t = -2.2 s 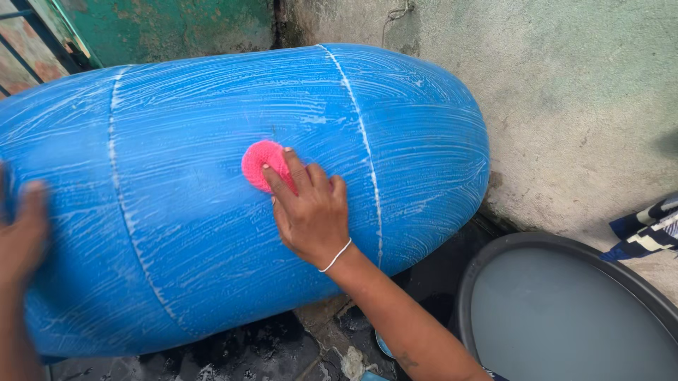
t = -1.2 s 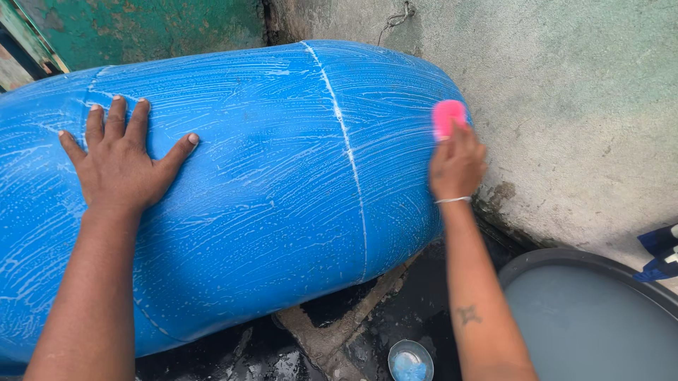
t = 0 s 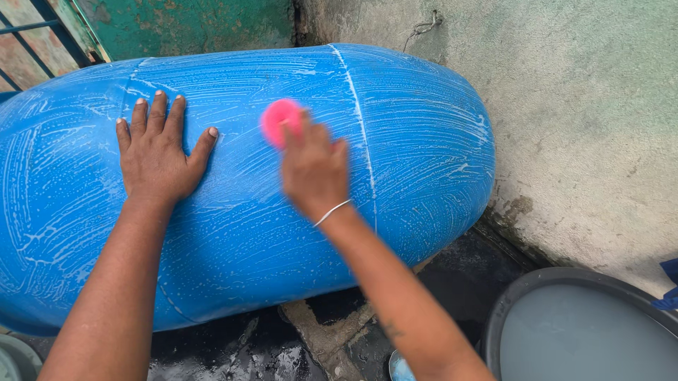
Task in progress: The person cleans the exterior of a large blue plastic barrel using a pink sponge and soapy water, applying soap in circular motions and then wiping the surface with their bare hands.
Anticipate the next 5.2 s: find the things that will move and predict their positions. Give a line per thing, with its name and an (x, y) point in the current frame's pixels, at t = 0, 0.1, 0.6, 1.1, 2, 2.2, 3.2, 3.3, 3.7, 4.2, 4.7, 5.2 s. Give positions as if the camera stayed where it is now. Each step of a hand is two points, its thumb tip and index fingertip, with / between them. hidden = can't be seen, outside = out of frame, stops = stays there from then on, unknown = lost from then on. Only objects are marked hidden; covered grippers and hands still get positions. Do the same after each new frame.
pink sponge: (285, 126) (375, 94) (254, 153) (460, 110) (390, 198) (351, 194) (489, 144) (429, 136) (464, 124) (293, 174) (385, 101) (440, 92)
left hand: (213, 132)/(178, 96) (215, 131)/(178, 95) (208, 135)/(171, 102) (210, 168)/(169, 134) (217, 172)/(173, 140) (224, 176)/(179, 143) (230, 175)/(182, 142) (229, 174)/(181, 141) (233, 180)/(185, 146) (229, 179)/(181, 146) (222, 176)/(174, 145) (221, 195)/(180, 163)
right hand: (291, 154)/(291, 125) (376, 120)/(380, 99) (258, 177)/(255, 146) (443, 124)/(454, 107) (374, 219)/(390, 193) (346, 218)/(355, 190) (477, 156)/(488, 143) (420, 155)/(430, 135) (459, 141)/(469, 121) (308, 197)/(302, 167) (383, 127)/(392, 104) (436, 108)/(443, 93)

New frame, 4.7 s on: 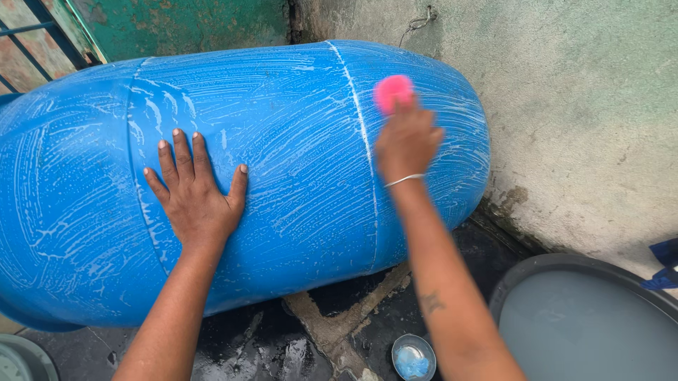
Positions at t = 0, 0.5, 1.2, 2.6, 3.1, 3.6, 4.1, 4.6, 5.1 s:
pink sponge: (395, 97) (447, 89) (407, 68) (324, 216) (348, 196) (416, 102) (292, 229) (473, 154) (484, 137)
left hand: (241, 168)/(196, 138) (241, 186)/(202, 155) (243, 182)/(207, 149) (250, 186)/(205, 153) (249, 186)/(203, 154) (249, 185)/(202, 151) (254, 191)/(209, 156) (258, 189)/(209, 154) (272, 197)/(225, 159)
right hand: (393, 123)/(401, 101) (444, 104)/(450, 90) (406, 87)/(413, 76) (327, 235)/(323, 211) (349, 218)/(349, 195) (409, 120)/(421, 97) (294, 250)/(287, 225) (454, 165)/(476, 151) (475, 157)/(489, 133)

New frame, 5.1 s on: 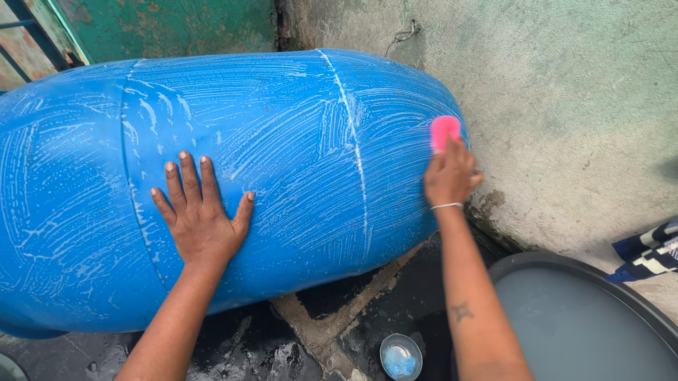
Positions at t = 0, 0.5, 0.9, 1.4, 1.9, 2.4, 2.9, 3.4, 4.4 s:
pink sponge: (446, 135) (280, 167) (455, 106) (283, 107) (424, 173) (434, 153) (261, 208) (410, 153) (280, 239)
large blue plastic barrel: (229, 185) (229, 185) (229, 185) (229, 185) (229, 185) (229, 185) (229, 185) (245, 172) (164, 205)
left hand: (250, 194)/(202, 159) (252, 199)/(207, 161) (258, 195)/(210, 159) (257, 207)/(213, 170) (262, 207)/(219, 168) (268, 222)/(240, 183) (239, 223)/(217, 183) outside (157, 339)/(153, 311)
right hand: (439, 154)/(451, 132) (282, 191)/(279, 162) (443, 120)/(451, 101) (288, 129)/(287, 107) (410, 191)/(425, 171) (422, 174)/(438, 150) (261, 238)/(266, 202) (385, 168)/(410, 149) (268, 263)/(285, 232)

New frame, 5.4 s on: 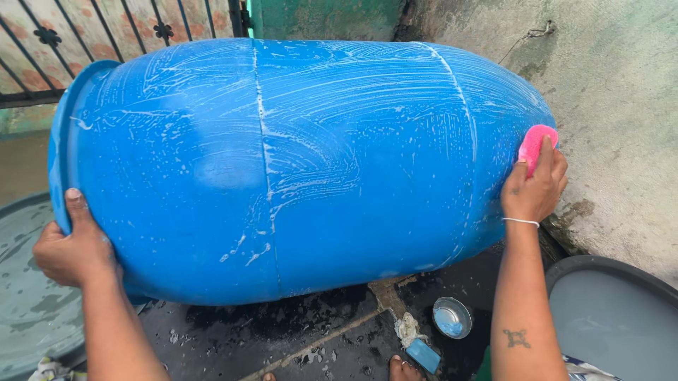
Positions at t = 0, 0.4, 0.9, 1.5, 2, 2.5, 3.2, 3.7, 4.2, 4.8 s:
pink sponge: (536, 149) (236, 202) (518, 158) (452, 110) (222, 197) (426, 88) (478, 103) (280, 255) (428, 199) (451, 145)
large blue plastic barrel: (307, 169) (314, 162) (328, 158) (324, 155) (324, 160) (325, 154) (334, 155) (334, 161) (327, 161) (332, 156)
left hand: (78, 200)/(91, 226) (115, 204)/(116, 220) (146, 197)/(142, 209) (151, 197)/(151, 220) (141, 200)/(140, 225) (133, 201)/(143, 229) (136, 200)/(144, 227) (145, 202)/(150, 226) stops
right hand: (522, 163)/(547, 136) (261, 216)/(242, 182) (497, 173)/(522, 149) (445, 133)/(459, 106) (223, 221)/(204, 193) (415, 108)/(429, 87) (465, 119)/(478, 97) (286, 268)/(274, 251) (412, 218)/(429, 196) (431, 160)/(447, 136)

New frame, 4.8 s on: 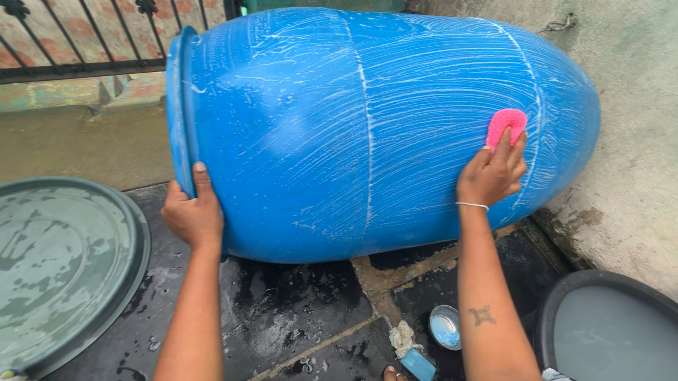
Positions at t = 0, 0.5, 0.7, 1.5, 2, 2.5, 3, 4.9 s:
pink sponge: (505, 132) (280, 253) (242, 202) (253, 258) (360, 54) (305, 19) (258, 17) (542, 185)
large blue plastic barrel: (381, 135) (390, 124) (393, 121) (399, 128) (396, 129) (399, 126) (391, 128) hidden
left hand: (201, 164)/(199, 192) (186, 179)/(212, 198) (188, 181)/(219, 192) (187, 187)/(218, 201) (184, 187)/(212, 204) (181, 198)/(205, 218) (162, 168)/(193, 184) unknown
right hand: (484, 145)/(501, 123) (279, 269)/(260, 253) (245, 221)/(229, 207) (266, 273)/(247, 258) (356, 84)/(364, 54) (309, 39)/(314, 22) (266, 40)/(270, 32) (521, 190)/(547, 180)

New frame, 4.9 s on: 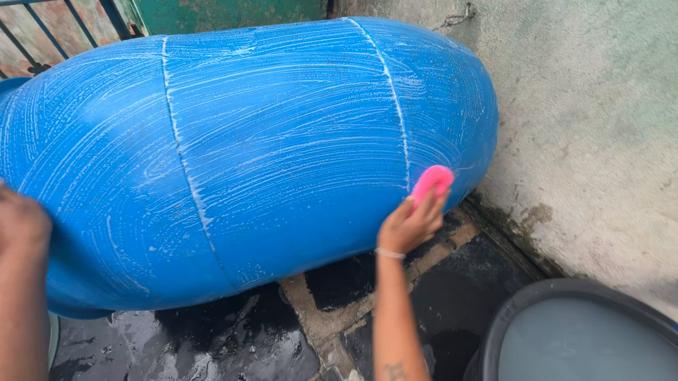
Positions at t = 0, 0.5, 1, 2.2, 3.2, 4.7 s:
pink sponge: (431, 187) (404, 171) (234, 240) (424, 129) (189, 104) (389, 52)
right hand: (411, 197)/(436, 181) (395, 192)/(406, 171) (249, 249)/(263, 220) (409, 146)/(423, 128) (205, 138)/(193, 101) (391, 77)/(394, 59)

